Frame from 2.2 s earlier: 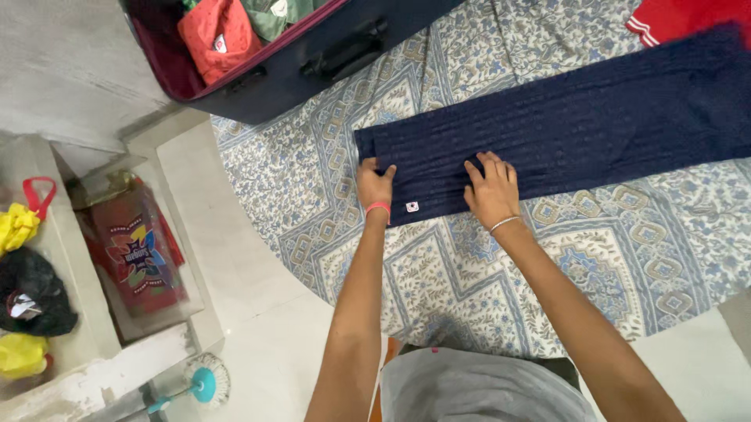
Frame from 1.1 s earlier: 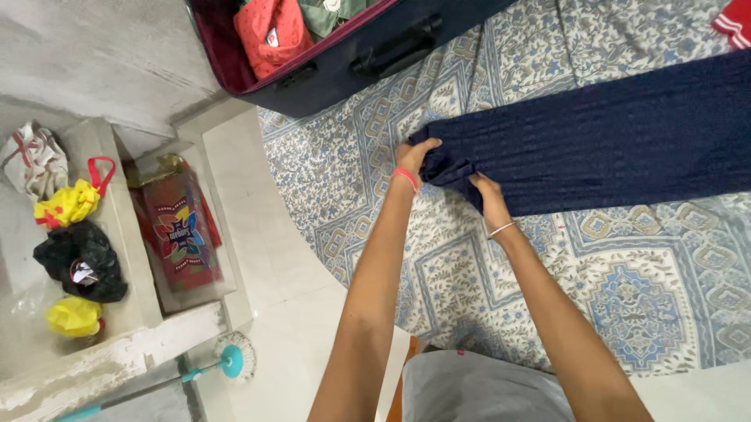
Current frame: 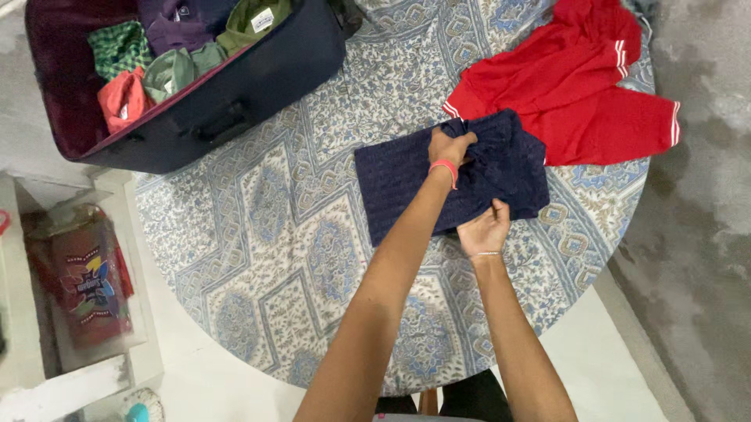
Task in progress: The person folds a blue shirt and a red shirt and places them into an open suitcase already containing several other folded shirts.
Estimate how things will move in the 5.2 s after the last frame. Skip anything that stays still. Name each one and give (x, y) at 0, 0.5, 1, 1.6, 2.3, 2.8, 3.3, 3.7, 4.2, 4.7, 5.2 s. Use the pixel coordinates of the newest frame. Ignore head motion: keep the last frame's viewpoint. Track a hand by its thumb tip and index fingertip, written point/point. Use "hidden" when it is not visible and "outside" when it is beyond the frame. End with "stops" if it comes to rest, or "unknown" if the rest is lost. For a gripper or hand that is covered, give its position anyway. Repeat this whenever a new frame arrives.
navy blue zip-neck shirt: (458, 178) (456, 173) (444, 177) (464, 169) (457, 167) (452, 173) (440, 178) (445, 171) (465, 174) (452, 173) (459, 165)
left hand: (475, 137)/(448, 125) (448, 141)/(447, 131) (412, 180)/(397, 155) (464, 172)/(463, 154) (413, 166)/(401, 141) (384, 177)/(357, 163) (387, 172)/(376, 159) (473, 170)/(434, 147) (467, 180)/(448, 155) (444, 186)/(413, 168) (459, 172)/(451, 164)
right hand: (496, 197)/(480, 178) (504, 190)/(511, 178) (438, 181)/(449, 147) (514, 147)/(528, 132) (424, 166)/(434, 132) (442, 158)/(457, 131) (408, 159)/(407, 141) (502, 143)/(468, 137) (484, 158)/(495, 131) (458, 163)/(471, 134) (468, 158)/(479, 131)

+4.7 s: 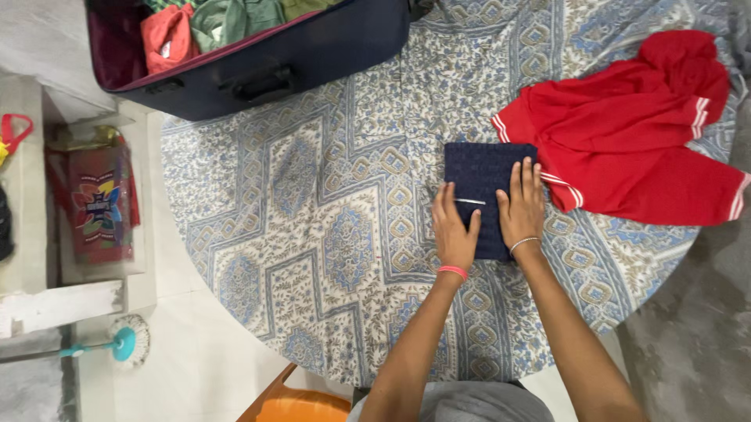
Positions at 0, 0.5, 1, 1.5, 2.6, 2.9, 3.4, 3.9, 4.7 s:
navy blue zip-neck shirt: (489, 199) (499, 194) (467, 174) (432, 239) (415, 233) (364, 221) (253, 163) (142, 37) (196, 7)
left hand: (478, 211)/(450, 185) (498, 200)/(490, 188) (459, 211)/(473, 168) (428, 251)/(417, 220) (381, 227)/(388, 217) (333, 213)/(345, 204) (204, 147)/(229, 136) (119, 20)/(127, 11) outside
right hand: (498, 189)/(519, 163) (510, 186)/(529, 161) (534, 176)/(509, 159) (461, 227)/(477, 201) (456, 241)/(466, 237) (413, 234)/(417, 223) (307, 156)/(306, 148) (199, 67)/(206, 52) (213, 47)/(230, 41)

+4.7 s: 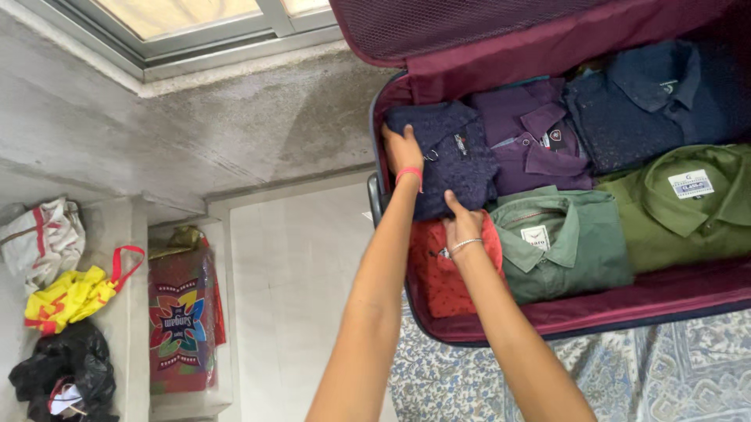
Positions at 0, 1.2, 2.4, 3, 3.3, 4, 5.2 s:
navy blue zip-neck shirt: (442, 156) (439, 148) (411, 144) stops
left hand: (408, 124)/(381, 120) (426, 139)/(403, 120) (468, 278)/(473, 246) (545, 416)/(566, 385) outside outside outside
right hand: (447, 195)/(456, 183) (436, 195)/(446, 160) (478, 279)/(485, 241) (551, 418)/(575, 377) outside outside outside

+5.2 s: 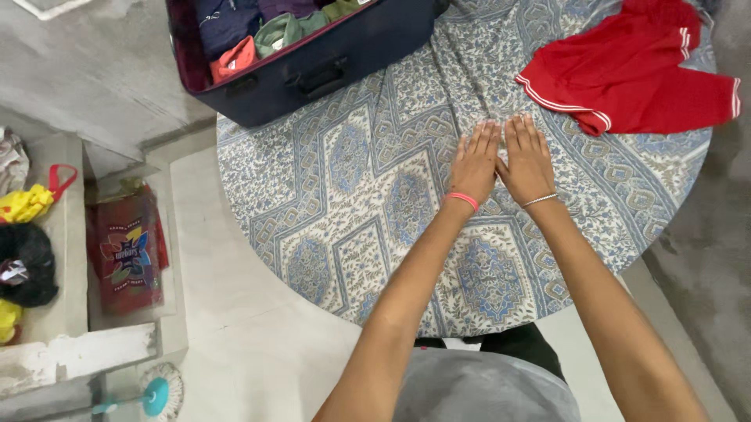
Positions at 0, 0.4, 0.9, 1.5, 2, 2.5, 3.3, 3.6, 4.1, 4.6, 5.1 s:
red polo shirt with white trim: (628, 76) (619, 69) (616, 52) (552, 95) (496, 128) (499, 132) (485, 133) (487, 136) (492, 136) stops
left hand: (486, 162)/(495, 126) (529, 163)/(523, 127) (525, 139)/(514, 101) (461, 110)/(467, 102) (407, 191)/(403, 168) (423, 185)/(422, 179) (428, 185)/(425, 186) (424, 187)/(420, 187) (431, 189)/(424, 171) (438, 189)/(439, 174) (432, 185)/(436, 175)
right hand: (494, 157)/(511, 121) (570, 145)/(588, 116) (589, 91)/(590, 84) (561, 42)/(549, 29) (464, 151)/(458, 155) (437, 186)/(447, 191) (439, 182)/(443, 176) (430, 190)/(434, 181) (437, 192)/(441, 181) (446, 184)/(448, 178) (444, 185)/(447, 181)

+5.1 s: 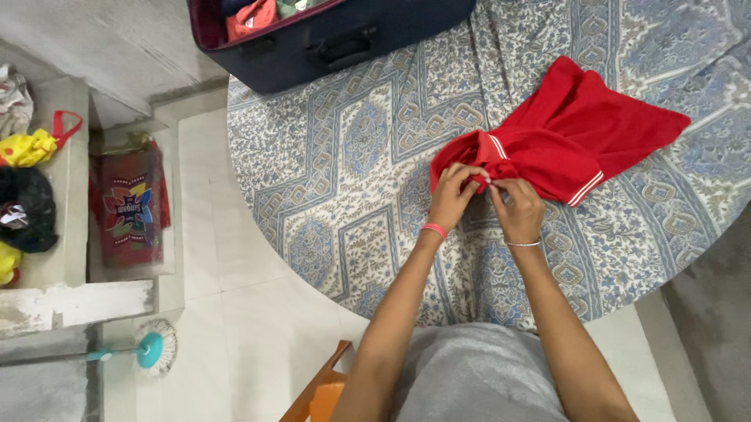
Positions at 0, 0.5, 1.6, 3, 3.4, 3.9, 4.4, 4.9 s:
red polo shirt with white trim: (557, 138) (549, 137) (548, 135) (548, 132) (555, 134) (557, 145) (546, 144) (540, 146)
left hand: (477, 185)/(484, 175) (459, 196)/(457, 187) (463, 166)/(459, 162) (462, 168)/(464, 168) (451, 184)/(443, 169) (539, 188)/(533, 174) (449, 165)/(409, 180) (461, 184)/(461, 178)
right hand: (492, 187)/(497, 183) (500, 194)/(501, 188) (473, 171)/(469, 161) (471, 167)/(475, 157) (525, 156)/(523, 151) (543, 157)/(547, 146) (596, 171)/(587, 151) (612, 146)/(602, 132)

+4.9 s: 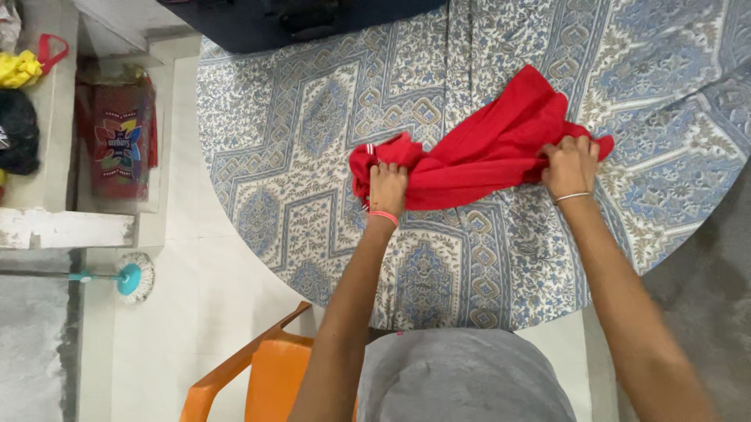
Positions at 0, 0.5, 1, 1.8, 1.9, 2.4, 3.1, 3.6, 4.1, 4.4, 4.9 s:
red polo shirt with white trim: (481, 156) (453, 168) (469, 174) (484, 104) (486, 104) (488, 109) (469, 110) (462, 102) (466, 130) (466, 115) (483, 111)
left hand: (398, 181)/(399, 175) (391, 217)/(391, 188) (381, 195)/(380, 174) (365, 176)/(353, 166) (385, 175)/(375, 163) (367, 145)/(364, 147) (355, 105)/(346, 105) (341, 77)/(337, 72) (398, 74)/(397, 62) (389, 69)/(387, 60) (386, 59)/(378, 59)
right hand: (550, 168)/(545, 153) (509, 145)/(498, 134) (541, 147)/(534, 144) (579, 170)/(574, 161) (539, 174)/(531, 158) (484, 159)/(484, 151) (387, 153)/(387, 142) (383, 145)/(383, 140) (527, 22)/(537, 9) (567, 60)/(569, 48) (559, 6)/outside

